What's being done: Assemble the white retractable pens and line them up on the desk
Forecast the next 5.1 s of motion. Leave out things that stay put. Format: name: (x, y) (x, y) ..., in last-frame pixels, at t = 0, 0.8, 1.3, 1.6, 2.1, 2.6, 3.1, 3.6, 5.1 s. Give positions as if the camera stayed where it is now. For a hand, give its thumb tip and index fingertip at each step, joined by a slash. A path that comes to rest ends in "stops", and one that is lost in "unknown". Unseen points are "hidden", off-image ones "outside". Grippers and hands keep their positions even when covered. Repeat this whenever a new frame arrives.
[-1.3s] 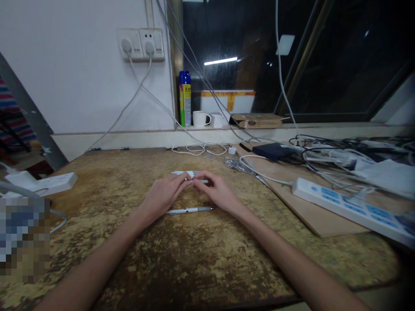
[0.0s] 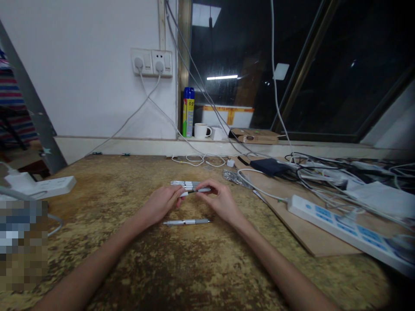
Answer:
white retractable pen: (185, 194) (181, 189) (180, 190) (174, 190) (169, 188) (170, 190) (171, 191) (170, 188) (168, 184)
thin ink refill: (192, 192) (193, 187) (193, 190) (191, 188) (197, 182) (199, 184) (203, 178) (200, 180) (203, 178)
grey pen grip section: (203, 190) (214, 183) hidden hidden hidden hidden hidden (218, 181) (218, 184)
left hand: (185, 190)/(182, 204) (183, 190)/(188, 189) (185, 192)/(190, 189) (182, 189)/(185, 187) (177, 186)/(179, 185) (177, 186)/(177, 187) (180, 192)/(181, 187) (180, 188)/(182, 185) (177, 185)/(180, 182)
right hand: (198, 194)/(196, 191) (209, 182)/(206, 183) (201, 189)/(200, 194) (204, 187)/(202, 190) (212, 182)/(211, 189) (214, 181)/(212, 190) (215, 178)/(212, 183) (212, 181)/(210, 179) (215, 176)/(212, 184)

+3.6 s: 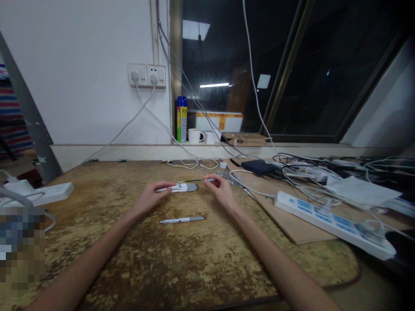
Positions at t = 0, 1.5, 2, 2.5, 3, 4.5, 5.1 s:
grey pen grip section: (210, 181) (210, 184) (211, 181) (212, 180) (210, 180) (203, 183) (196, 187)
right hand: (204, 181)/(203, 179) (207, 176)/(205, 184) (204, 182)/(204, 181) (205, 182)/(204, 181) (203, 181)/(202, 180) (201, 182)/(198, 180) (192, 189)/(190, 187)

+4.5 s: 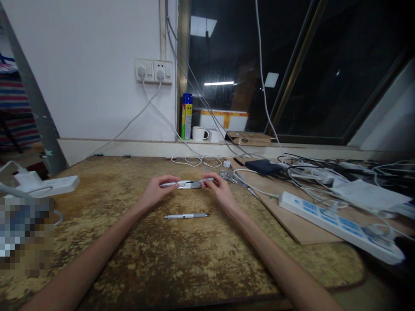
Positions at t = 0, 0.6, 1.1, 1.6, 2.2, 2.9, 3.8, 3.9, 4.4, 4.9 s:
white retractable pen: (171, 184) (178, 186) (183, 187) (183, 187) (185, 188) (187, 187) (189, 193) (195, 193) (215, 185) (216, 184)
grey pen grip section: (208, 180) (201, 184) (196, 186) (198, 186) (199, 188) (201, 186) (181, 205) (188, 205) (207, 196) (208, 193)
left hand: (180, 184)/(182, 182) (183, 188)/(186, 185) (186, 190)/(187, 185) (186, 190)/(188, 186) (188, 191)/(189, 187) (188, 190)/(188, 186) (195, 192)/(196, 188) (193, 188)/(196, 186) (182, 185)/(187, 185) (180, 186)/(184, 186)
right hand: (206, 179)/(203, 177) (197, 186)/(195, 183) (199, 182)/(195, 184) (198, 186)/(195, 183) (198, 186)/(195, 184) (198, 184)/(195, 184) (198, 179)/(192, 183) (205, 175)/(198, 180) (227, 167)/(223, 171) (231, 165)/(228, 168)

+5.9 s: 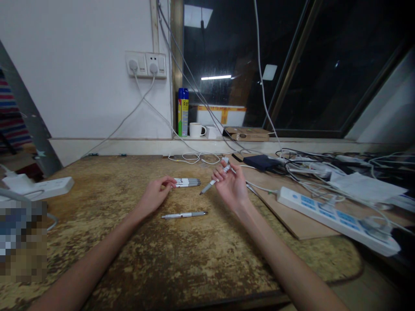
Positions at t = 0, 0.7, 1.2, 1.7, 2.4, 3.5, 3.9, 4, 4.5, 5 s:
white retractable pen: (215, 180) (215, 179) (216, 179) (217, 178) (216, 179) (185, 197) (184, 209) stops
grey pen grip section: (206, 188) (205, 188) (208, 188) (208, 188) (208, 189) hidden hidden (198, 210) stops
left hand: (173, 185)/(177, 184) (174, 185)/(177, 185) (173, 185)/(178, 185) (173, 185)/(178, 186) (175, 186)/(179, 186) (176, 198)/(177, 197) (174, 213)/(176, 211) (173, 213)/(175, 212) (166, 189)/(168, 187) (166, 191)/(168, 189)
right hand: (230, 162)/(227, 164) (230, 162)/(227, 163) (231, 160)/(228, 162) (231, 161)/(228, 162) (230, 161)/(225, 163) (197, 198)/(196, 200) (196, 209)/(197, 211) (196, 209)/(197, 212) (201, 193)/(202, 197) (200, 192)/(198, 192)

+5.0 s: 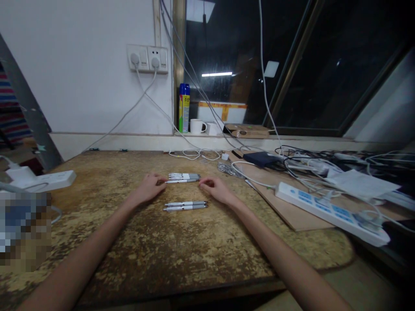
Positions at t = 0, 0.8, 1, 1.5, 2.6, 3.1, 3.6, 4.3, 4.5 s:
grey pen grip section: (194, 181) (196, 184) (196, 182) (196, 186) (199, 185) (200, 183) (201, 183) (205, 181) (204, 177)
left hand: (167, 185)/(169, 183) (182, 184)/(183, 182) (184, 183)/(186, 181) (183, 184)/(183, 186) (184, 184)/(184, 190) (184, 183)/(181, 194) (184, 183)/(180, 198) (183, 183)/(183, 193) (184, 185)/(189, 183)
right hand: (201, 186)/(198, 186) (197, 187)/(195, 183) (197, 186)/(192, 185) (201, 189)/(197, 190) (193, 187)/(191, 183) (195, 184)/(192, 183) (198, 185)/(197, 185) (201, 184)/(198, 183) (201, 180)/(199, 178)

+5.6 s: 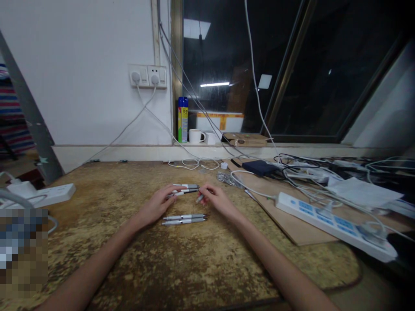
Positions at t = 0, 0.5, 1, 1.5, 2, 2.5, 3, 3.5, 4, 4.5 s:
white retractable pen: (176, 194) (168, 190) (167, 189) (168, 191) (169, 192) (169, 192) (168, 192) (168, 191) (168, 190) (174, 197)
thin ink refill: (191, 191) (198, 179) (197, 181) (199, 183) (199, 184) (197, 184) (195, 185) (196, 184) (194, 186) (191, 193)
grey pen grip section: (200, 199) (215, 185) (215, 183) (211, 192) (212, 194) (213, 193) (211, 193) (211, 195) (209, 198) (202, 202)
left hand: (179, 197)/(187, 190) (173, 191)/(176, 186) (173, 191)/(176, 187) (174, 190)/(177, 187) (177, 191)/(180, 189) (176, 192)/(179, 190) (175, 191)/(179, 190) (174, 191)/(178, 188) (174, 190)/(178, 189) (181, 199)/(186, 195)
right hand: (200, 188)/(199, 196) (209, 182)/(208, 183) (208, 184)/(207, 183) (212, 178)/(208, 187) (211, 180)/(209, 190) (208, 185)/(208, 184) (206, 187)/(207, 185) (207, 185)/(205, 187) (205, 184)/(206, 192) (197, 193)/(197, 195)

